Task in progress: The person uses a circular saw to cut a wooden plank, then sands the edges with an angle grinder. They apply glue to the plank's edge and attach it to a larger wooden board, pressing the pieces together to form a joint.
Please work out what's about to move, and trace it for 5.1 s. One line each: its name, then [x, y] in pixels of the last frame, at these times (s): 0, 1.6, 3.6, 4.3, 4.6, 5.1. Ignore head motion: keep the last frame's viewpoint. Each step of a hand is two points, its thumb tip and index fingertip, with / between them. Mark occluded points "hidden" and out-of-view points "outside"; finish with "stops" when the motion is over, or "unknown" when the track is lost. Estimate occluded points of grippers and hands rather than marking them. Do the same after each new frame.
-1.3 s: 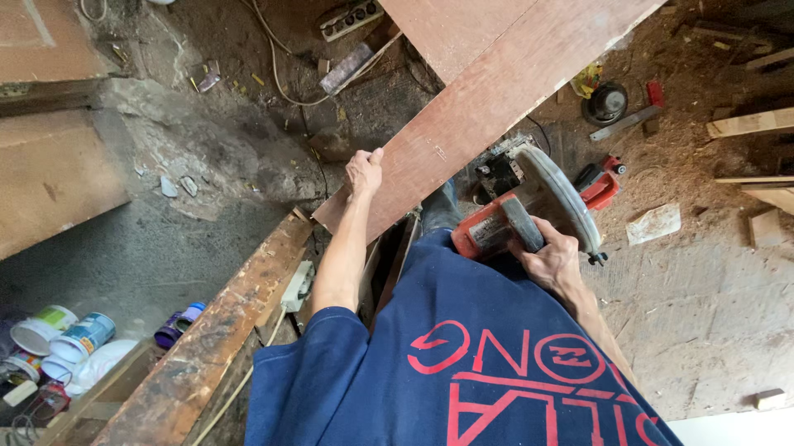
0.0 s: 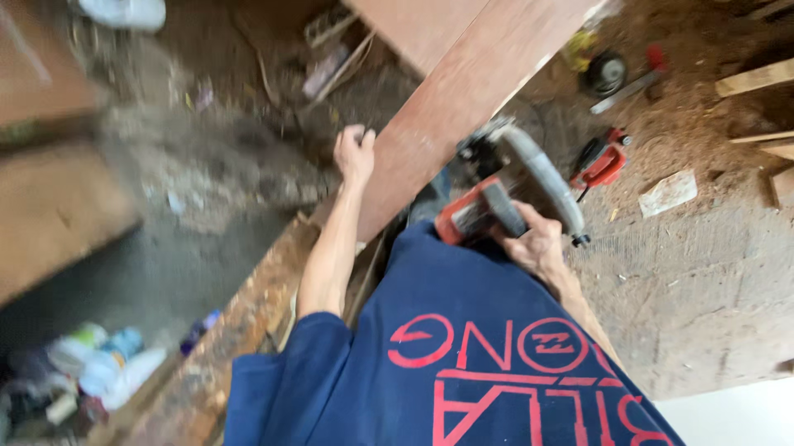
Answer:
circular saw: [511, 192] [591, 248] [558, 183] [542, 145] [567, 145] [716, 202]
reddish plywood plank: [459, 105] [450, 146] [490, 128] [497, 129] [509, 118] [478, 42]
left hand: [370, 135]/[360, 131] [472, 107]/[469, 102] [472, 106]/[506, 75] [469, 106]/[512, 70] [470, 106]/[522, 69] [518, 56]/[513, 46]
right hand: [492, 228]/[504, 199] [443, 288]/[451, 262] [418, 239]/[423, 218] [379, 201]/[391, 167] [386, 198]/[401, 162] [568, 244]/[582, 212]

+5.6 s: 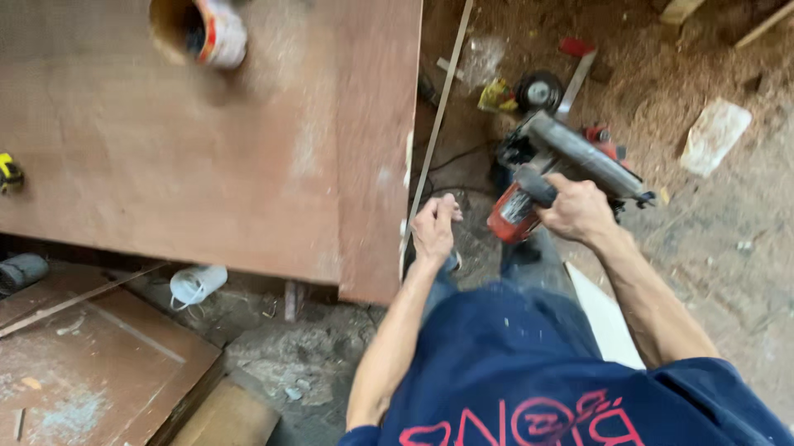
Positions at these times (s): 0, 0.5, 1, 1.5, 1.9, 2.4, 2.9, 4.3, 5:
circular saw: [561, 167] [552, 12] [518, 44] [518, 57] stops
reddish plywood plank: [377, 142] [377, 142] [377, 142] [377, 142] [377, 142] [377, 142] [382, 84] [393, 236] [360, 158]
long thin wood strip: [440, 118] [440, 118] [440, 118] [440, 118] [433, 137] [460, 14] [452, 131] stops
left hand: [450, 198]/[456, 208] [495, 88]/[467, 95] [468, 133]/[471, 137] [445, 140]/[449, 143] [419, 162]/[429, 170] [448, 163]/[456, 171] [349, 218]/[331, 204] [343, 224]/[334, 205] [357, 239]/[331, 216]
right hand: [539, 207]/[544, 179] [519, 93]/[521, 86] [497, 110]/[500, 106] [446, 158]/[445, 153] [419, 156]/[421, 152] [409, 114]/[403, 118] [365, 123]/[414, 77] [393, 188]/[415, 160] [351, 175]/[382, 152]

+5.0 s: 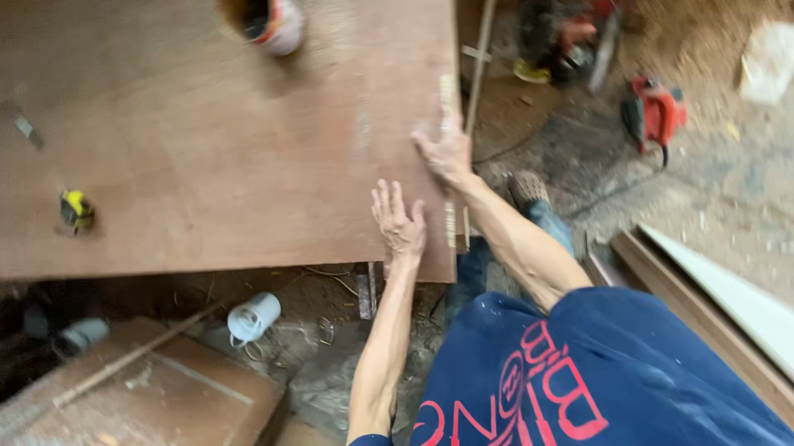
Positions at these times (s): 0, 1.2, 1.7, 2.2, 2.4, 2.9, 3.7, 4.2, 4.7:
reddish plywood plank: [419, 124] [400, 77] [400, 77] [427, 97] [429, 107] [442, 145] [460, 184] [468, 185] [467, 144]
red electric planer: [654, 114] [663, 144] [663, 155] [614, 247] [568, 267] [578, 286] [445, 378] [431, 356] [430, 311]
left hand: [420, 202]/[394, 182] [613, 128]/[602, 137] [599, 157]/[591, 155] [404, 253]/[400, 257] [413, 249]/[413, 247] [432, 255]/[422, 258] [444, 240]/[444, 218] [470, 284]/[476, 255] [464, 270]/[470, 252]
right hand: [417, 136]/[441, 115] [651, 167]/[659, 159] [665, 157]/[658, 169] [645, 240]/[626, 235] [591, 267]/[578, 262] [595, 297]/[582, 288] [448, 429]/[450, 397] [424, 398]/[430, 373] [416, 352]/[425, 326]

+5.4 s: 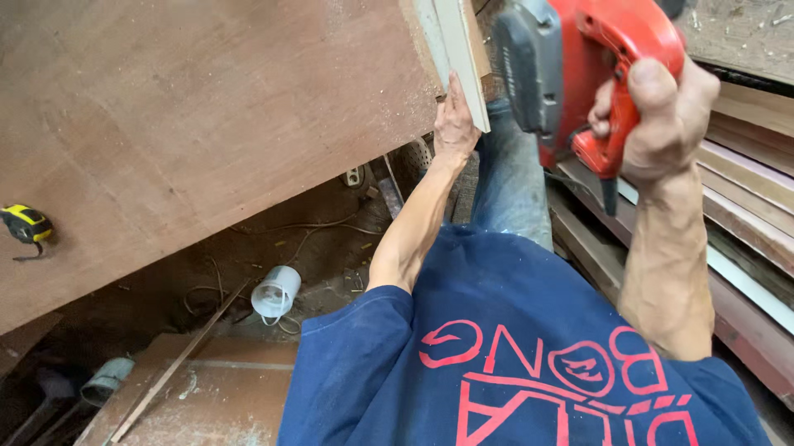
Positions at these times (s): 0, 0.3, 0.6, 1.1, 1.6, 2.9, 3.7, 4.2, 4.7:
reddish plywood plank: [459, 56] [456, 47] [453, 28] [459, 1] [490, 85] outside outside outside outside
red electric planer: [589, 68] [603, 102] [529, 162] [515, 132] outside outside outside outside outside
left hand: [474, 107]/[449, 74] [471, 111]/[447, 75] [473, 108]/[455, 68] [508, 118]/[510, 79] [491, 104]/[472, 70] outside outside outside outside
right hand: [645, 66]/[604, 56] [635, 132]/[606, 119] [552, 209]/[538, 197] [526, 165]/[515, 164] outside outside outside outside outside

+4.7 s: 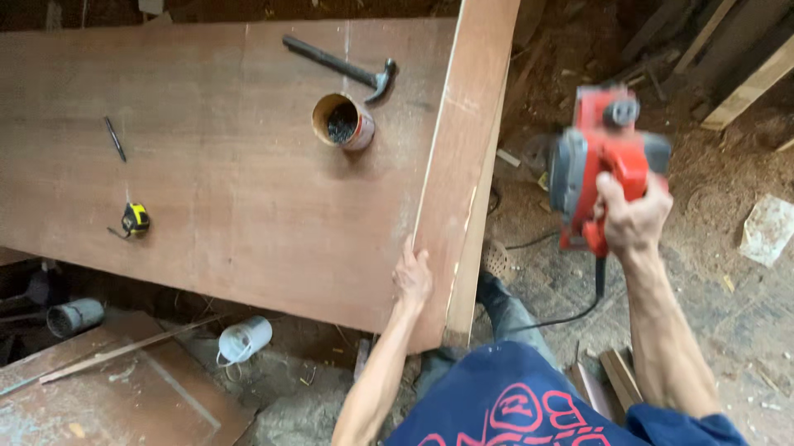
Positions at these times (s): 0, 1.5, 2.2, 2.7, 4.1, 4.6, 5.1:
reddish plywood plank: [465, 161] [477, 242] [482, 244] [502, 269] [491, 219] [490, 288] [479, 250]
red electric planer: [608, 167] [533, 409] [531, 386] [525, 359] [510, 250] [524, 299] [548, 442]
left hand: [426, 258]/[411, 240] [495, 376]/[451, 345] [500, 366]/[453, 337] [461, 342]/[443, 325] [456, 280]/[451, 253] [460, 283]/[447, 255] unknown
right hand: [605, 178]/[607, 181] [562, 354]/[569, 342] [563, 336]/[564, 322] [552, 312]/[552, 299] [533, 278]/[542, 259] [559, 303]/[564, 283] [586, 427]/[598, 410]

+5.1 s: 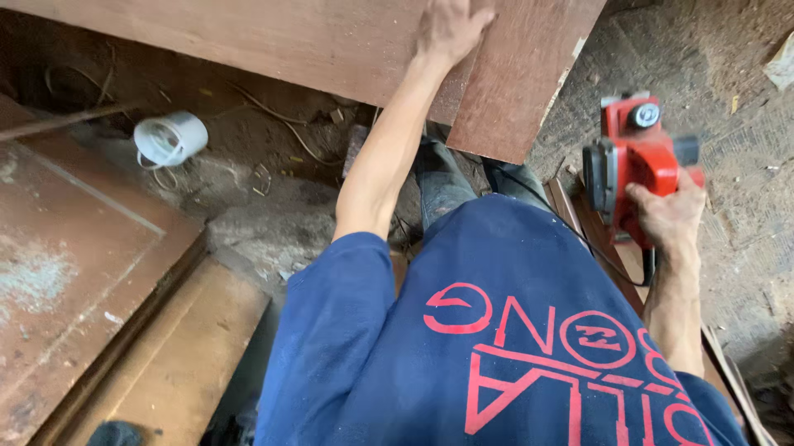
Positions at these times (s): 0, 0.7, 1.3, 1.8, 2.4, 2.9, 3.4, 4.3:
red electric planer: [639, 167] [649, 199] [726, 49] [636, 49] [610, 50] [599, 65] stops
right hand: [632, 188]/[651, 172] [638, 207]/[657, 193] [663, 96]/[675, 89] [606, 84]/[612, 78] [598, 79]/[605, 71] [492, 32]/[480, 35] [472, 9]/[474, 11] outside

